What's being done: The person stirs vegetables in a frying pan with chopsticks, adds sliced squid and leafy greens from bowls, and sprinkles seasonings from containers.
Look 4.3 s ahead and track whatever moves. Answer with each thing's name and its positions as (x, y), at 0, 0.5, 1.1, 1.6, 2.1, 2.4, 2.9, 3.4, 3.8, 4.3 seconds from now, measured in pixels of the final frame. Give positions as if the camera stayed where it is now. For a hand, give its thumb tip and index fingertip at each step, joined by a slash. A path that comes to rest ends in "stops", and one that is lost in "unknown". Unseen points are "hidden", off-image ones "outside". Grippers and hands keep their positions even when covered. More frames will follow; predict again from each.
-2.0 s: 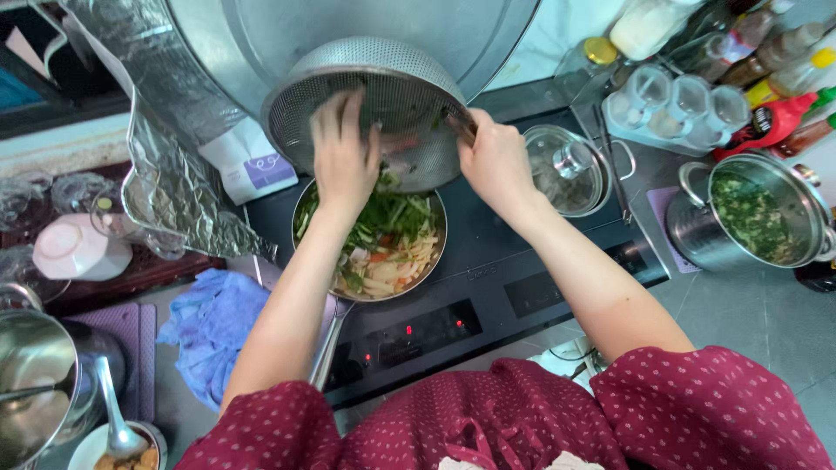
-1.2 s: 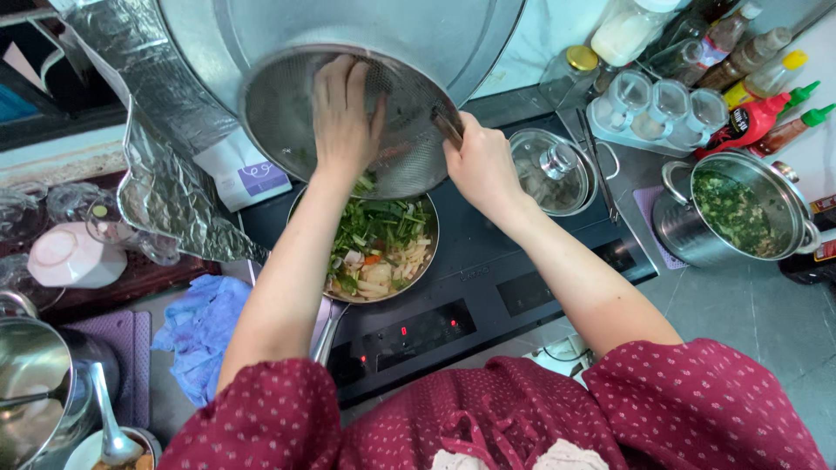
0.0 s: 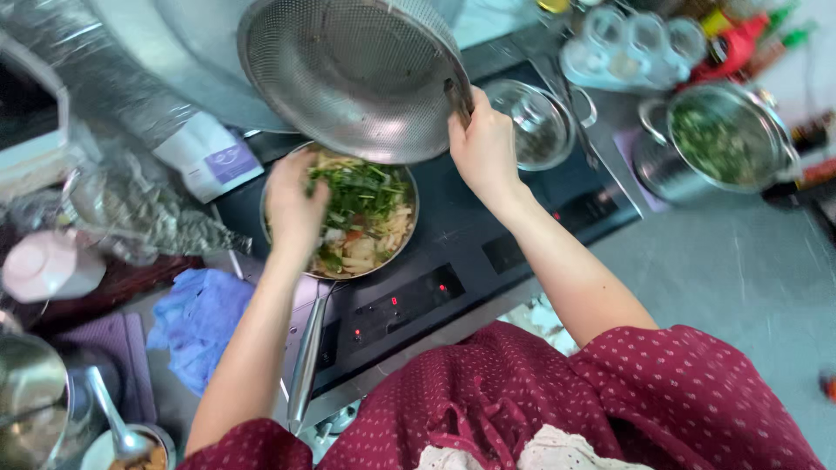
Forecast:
round steel mesh colander: (355, 72) (587, 240) outside outside outside outside outside hidden hidden hidden
pair of long metal chopsticks with wooden handles: (456, 99) (736, 332) outside hidden hidden outside outside (473, 458) (267, 311) (206, 199)
chopped greens with squid and vegetables: (353, 206) (353, 206) (353, 206) (353, 206) (353, 206) (353, 206) (353, 206) (353, 206) (353, 206) (187, 199)
left hand: (318, 184)/(310, 158) (490, 276)/(479, 277) outside outside outside outside outside/(588, 438) outside/(245, 455) (140, 461)/(138, 436) (112, 318)/(100, 307)
right hand: (456, 113)/(462, 91) (720, 330)/(710, 349) unknown

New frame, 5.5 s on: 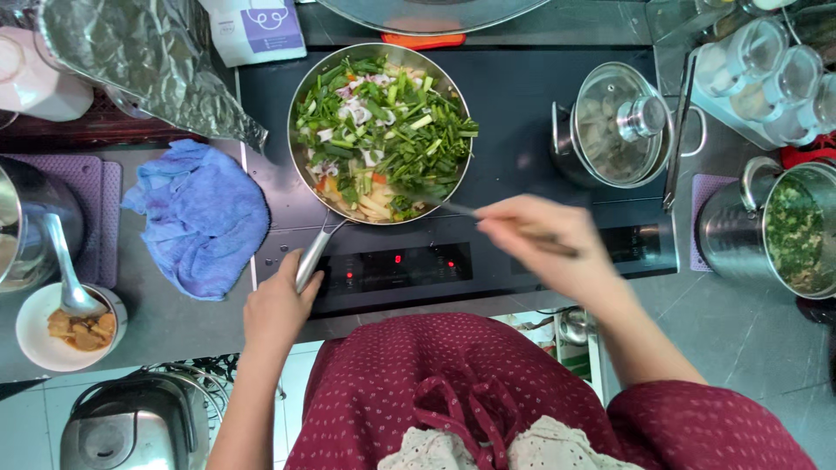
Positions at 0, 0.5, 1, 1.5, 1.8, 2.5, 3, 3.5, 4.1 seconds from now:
pair of long metal chopsticks with wooden handles: (486, 218) (531, 192) (535, 170) (533, 175) (488, 205) (478, 119) (419, 212) (516, 166) (440, 75)
chopped greens with squid and vegetables: (383, 133) (401, 152) (394, 153) (394, 149) (388, 147) (387, 145) (401, 151) (398, 152) (391, 153)
right hand: (494, 235)/(485, 220) (524, 186)/(515, 185) (529, 166)/(520, 164) (541, 175)/(534, 172) (481, 203)/(481, 202) (484, 105)/(474, 106) (407, 211)/(399, 210) (507, 156)/(498, 157) (443, 59)/(438, 64)

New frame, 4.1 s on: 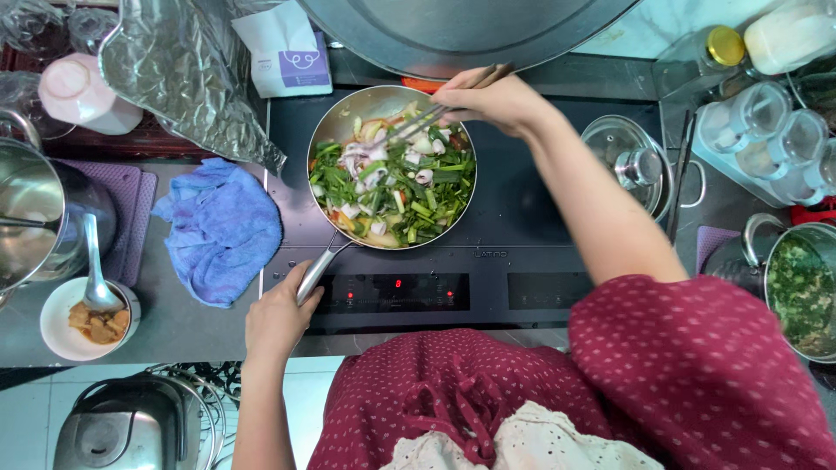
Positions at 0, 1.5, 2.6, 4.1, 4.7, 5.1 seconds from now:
pair of long metal chopsticks with wooden handles: (441, 108) (454, 188) (459, 249) (485, 182) (450, 219) (513, 103)
chopped greens with squid and vegetables: (392, 175) (382, 163) stops
right hand: (443, 94)/(439, 98) (461, 177)/(457, 181) (459, 262)/(453, 251) (481, 167)/(480, 173) (441, 224)/(438, 212) (525, 87)/(524, 97)

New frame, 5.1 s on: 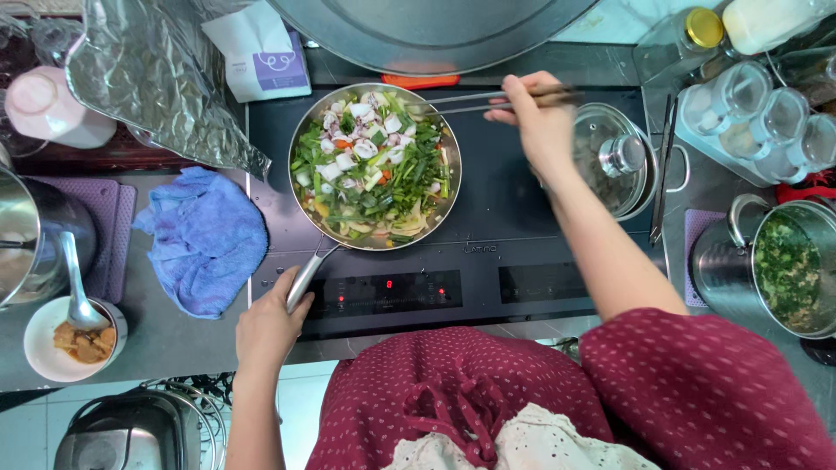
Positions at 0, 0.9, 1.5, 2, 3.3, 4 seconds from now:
pair of long metal chopsticks with wooden handles: (496, 101) (494, 161) (432, 222) (405, 233) (475, 183) (462, 152)
right hand: (508, 84)/(507, 93) (487, 154)/(487, 156) (423, 221)/(422, 216) (393, 227)/(391, 227) (476, 168)/(477, 178) (467, 138)/(468, 146)

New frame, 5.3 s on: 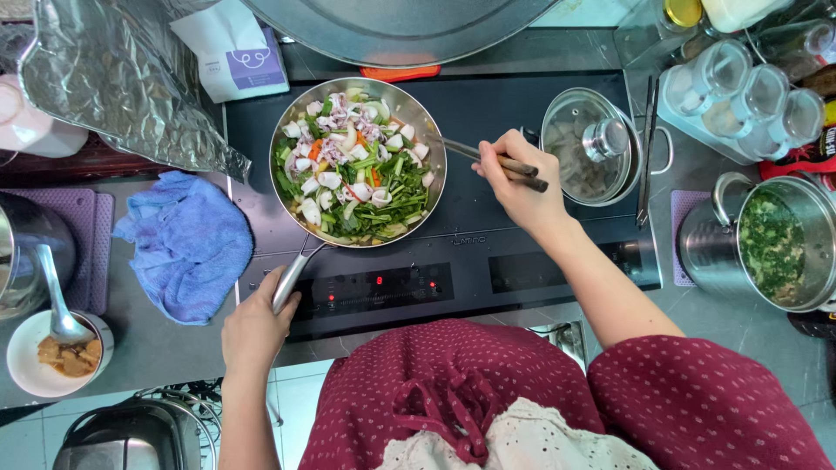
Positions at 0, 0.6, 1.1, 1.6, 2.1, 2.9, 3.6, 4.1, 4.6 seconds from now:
pair of long metal chopsticks with wooden handles: (486, 159) (463, 151) (454, 170) (414, 264) (420, 226) (425, 232) (431, 213) (353, 221) (487, 113)
right hand: (482, 146)/(492, 159) (475, 142)/(474, 143) (454, 157)/(450, 162) (403, 276)/(398, 264) (397, 221)/(395, 224) (416, 223)/(413, 225) (425, 212)/(425, 210) (333, 210)/(333, 215) (490, 100)/(489, 103)

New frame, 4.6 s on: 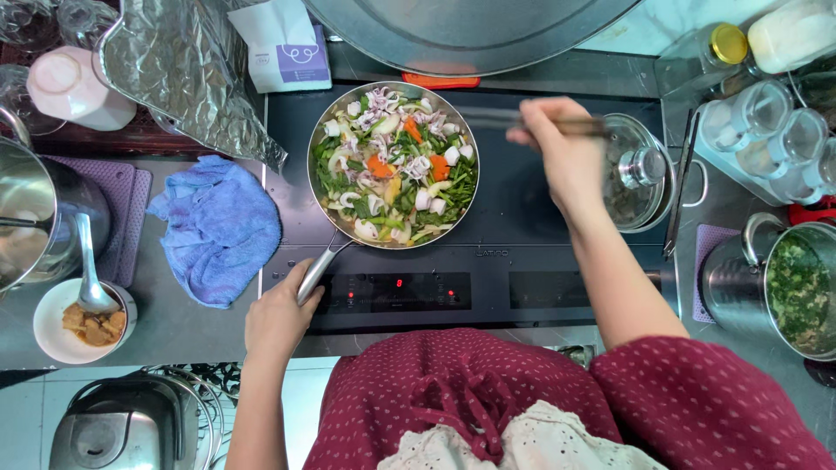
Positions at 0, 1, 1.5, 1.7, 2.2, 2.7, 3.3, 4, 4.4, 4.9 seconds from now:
pair of long metal chopsticks with wooden handles: (525, 121) (484, 239) (525, 210) (543, 185) (475, 182) (487, 196) (425, 173) (539, 160) (464, 130) (476, 204)
right hand: (530, 109)/(528, 112) (476, 249)/(471, 237) (510, 197)/(501, 194) (545, 174)/(538, 177) (475, 168)/(468, 174) (494, 179)/(487, 188) (432, 159)/(428, 166) (539, 153)/(536, 152) (462, 115)/(455, 116) (468, 210)/(462, 199)

